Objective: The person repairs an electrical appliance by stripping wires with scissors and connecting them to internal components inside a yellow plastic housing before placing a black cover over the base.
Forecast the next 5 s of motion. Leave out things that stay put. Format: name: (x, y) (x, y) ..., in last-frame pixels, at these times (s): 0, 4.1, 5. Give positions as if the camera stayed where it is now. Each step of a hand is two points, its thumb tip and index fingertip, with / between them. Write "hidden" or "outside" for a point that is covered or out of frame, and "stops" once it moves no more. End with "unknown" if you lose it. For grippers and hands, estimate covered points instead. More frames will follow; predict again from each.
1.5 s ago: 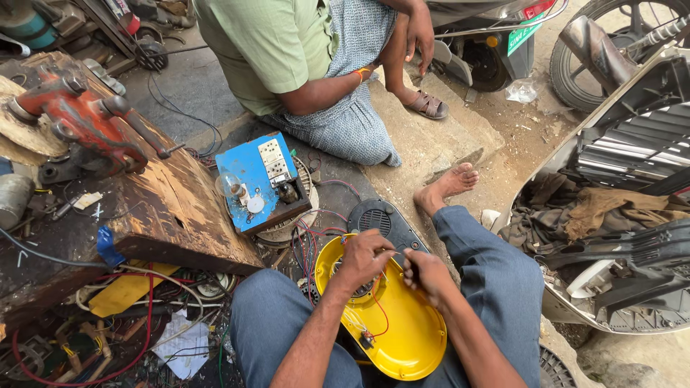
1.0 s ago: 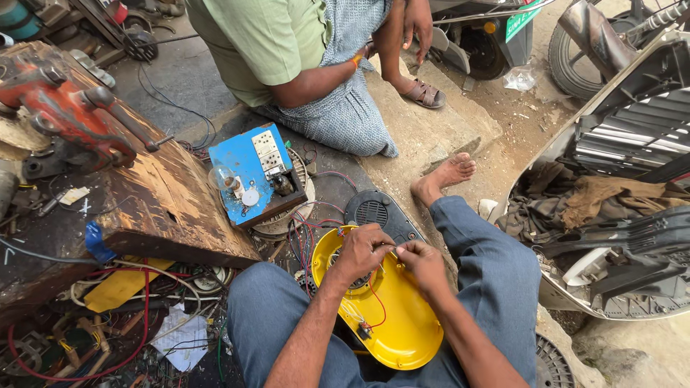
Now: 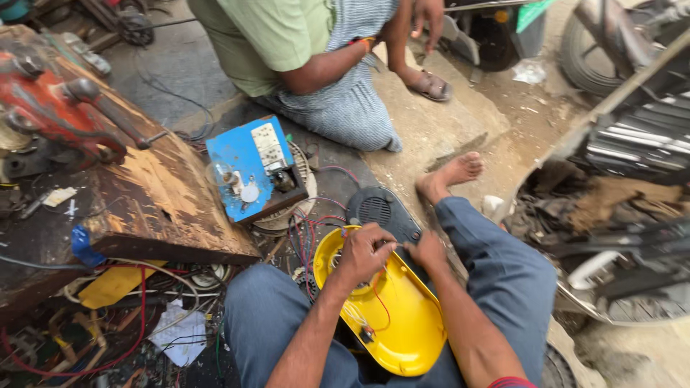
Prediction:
black oval base cover: (385, 220) (422, 211) (394, 225)
left hand: (393, 245)/(393, 241) (360, 216)/(358, 212) (375, 233)/(375, 220)
right hand: (405, 240)/(424, 226) (441, 178)/(445, 178) (395, 208)/(398, 211)

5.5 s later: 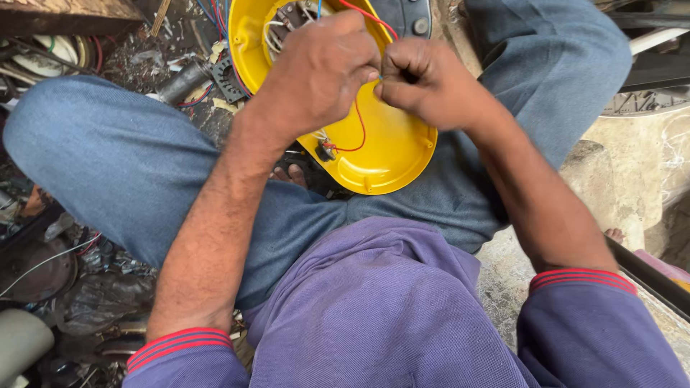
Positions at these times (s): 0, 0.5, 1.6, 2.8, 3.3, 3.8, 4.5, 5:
yellow plastic appliance housing: (343, 108) (343, 108) (343, 108) (343, 108) (343, 108) (343, 108) (343, 108) (334, 65)
blue wire: (377, 78) (379, 61) (390, 62) (386, 61) (384, 63) (397, 53) outside outside
left hand: (373, 72)/(365, 61) (368, 61)/(363, 53) (378, 62)/(373, 58) (374, 55)/(361, 56) (375, 68)/(371, 65) (384, 63)/(381, 51) (324, 73)/(321, 52) unknown
right hand: (383, 90)/(394, 83) (392, 74)/(405, 74) (402, 78)/(404, 65) (400, 75)/(414, 71) (409, 56)/(416, 56) (513, 6)/(513, 20) (373, 70)/(363, 61) (378, 65)/(385, 40)

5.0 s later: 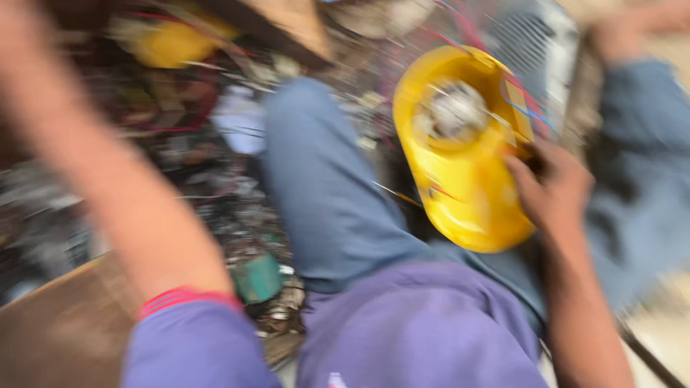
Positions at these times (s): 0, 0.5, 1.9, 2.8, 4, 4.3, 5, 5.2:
blue wire: (523, 108) (523, 108) (523, 108) (516, 136) (531, 138) (529, 143) stops
right hand: (507, 160)/(521, 143) (540, 148)/(550, 147) (515, 167)/(514, 166) (498, 175)/(495, 173) (500, 172)/(501, 174) (509, 170)/(504, 172) (506, 171)/(500, 172) (495, 173)/(492, 176)

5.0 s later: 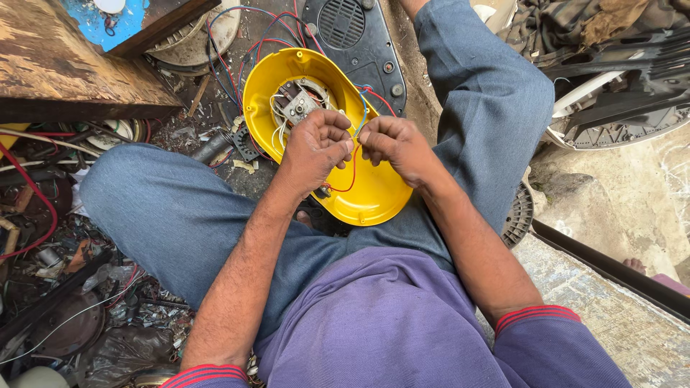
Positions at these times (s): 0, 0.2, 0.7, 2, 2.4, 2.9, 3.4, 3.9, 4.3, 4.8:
gray-handled scissors: hidden hidden hidden hidden hidden hidden (434, 147) (473, 131) (448, 122) (416, 114)
blue wire: (363, 112) (364, 115) (366, 114) (389, 101) (379, 107) (396, 108) (396, 108) (410, 111) (389, 110) (390, 121)
left hand: (348, 147)/(345, 126) (349, 147)/(345, 128) (355, 147)/(351, 135) (261, 126)/(259, 125) (300, 215)/(297, 206) (269, 218)/(267, 222) (374, 145)/(366, 121) (410, 141)/(401, 134) (373, 135)/(371, 136) (373, 151)/(368, 151)
right hand: (366, 138)/(362, 140) (358, 144)/(358, 147) (364, 139)/(366, 145) (401, 101)/(402, 103) (396, 120)/(397, 118) (407, 109)/(410, 99) (419, 163)/(417, 155) (466, 182)/(451, 123) (409, 165)/(422, 137) (382, 142)/(396, 121)

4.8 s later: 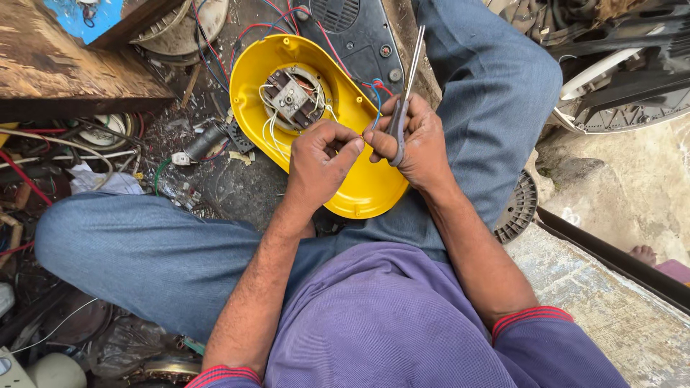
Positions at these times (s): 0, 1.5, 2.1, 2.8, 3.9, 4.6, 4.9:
gray-handled scissors: (404, 102) (392, 120) (400, 120) (399, 121) (397, 125) (388, 126) (394, 132)
blue wire: (377, 110) (376, 134) (380, 135) (378, 135) (377, 132) (376, 140) (377, 125)
left hand: (359, 143)/(354, 143) (360, 149)/(353, 152) (367, 154)/(362, 152) (367, 152)/(364, 154) (366, 154)/(362, 156) (366, 157)/(359, 157) (365, 152)/(365, 155)
right hand: (368, 134)/(384, 110) (368, 155)/(382, 124) (372, 156)/(386, 120) (374, 155)/(383, 122) (375, 159)/(384, 131) (369, 164)/(380, 133) (374, 158)/(386, 126)

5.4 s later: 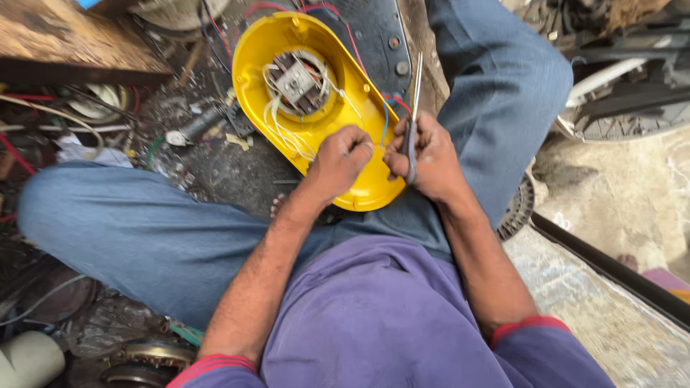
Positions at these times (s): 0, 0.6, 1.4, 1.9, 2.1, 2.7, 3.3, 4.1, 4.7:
gray-handled scissors: (414, 124) (417, 120) (419, 114) (437, 114) (415, 109) (400, 113) (400, 157) (354, 189) (337, 192)
blue wire: (386, 122) (391, 125) (389, 121) (382, 118) (388, 114) (379, 120) (367, 127) (332, 108) (315, 95)
left hand: (370, 145)/(369, 145) (379, 152)/(376, 150) (370, 150)/(371, 139) (368, 149)/(364, 145) (371, 151)/(369, 143) (369, 168)/(370, 147) (335, 155)/(331, 151) (289, 139)/(291, 133) (282, 150)/(278, 137)
right hand: (387, 156)/(399, 131) (385, 156)/(398, 130) (388, 145)/(403, 122) (395, 146)/(413, 122) (389, 131)/(401, 116) (376, 139)/(385, 122) (394, 207)/(378, 163) (376, 239)/(338, 210) (356, 239)/(318, 210)

